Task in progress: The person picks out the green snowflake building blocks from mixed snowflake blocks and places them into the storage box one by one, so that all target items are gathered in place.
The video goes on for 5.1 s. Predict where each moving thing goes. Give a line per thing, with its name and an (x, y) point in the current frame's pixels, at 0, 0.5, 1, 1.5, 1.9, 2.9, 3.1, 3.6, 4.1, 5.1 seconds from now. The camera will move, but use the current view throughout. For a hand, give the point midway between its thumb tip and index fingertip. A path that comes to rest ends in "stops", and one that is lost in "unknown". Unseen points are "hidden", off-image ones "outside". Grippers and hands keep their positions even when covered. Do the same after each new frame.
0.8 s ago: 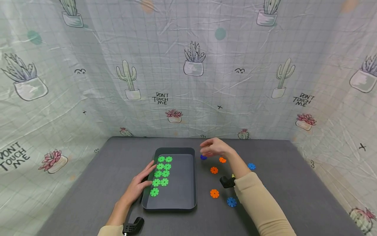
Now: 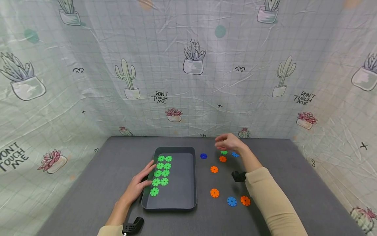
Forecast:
green snowflake block: (224, 152) (224, 152) (224, 152) (224, 152) (224, 152) (224, 152) (224, 152) (223, 150) (216, 148) (188, 155)
right hand: (215, 143) (221, 145) (222, 145) (224, 148) (224, 150) (224, 153) (224, 153) (223, 150) (216, 147) (187, 155)

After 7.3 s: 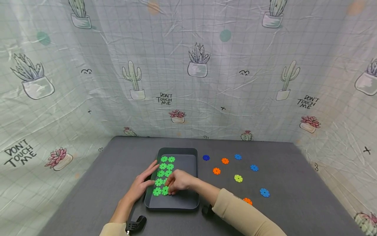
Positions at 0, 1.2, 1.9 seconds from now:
right hand: (166, 191) (169, 182) (185, 171)

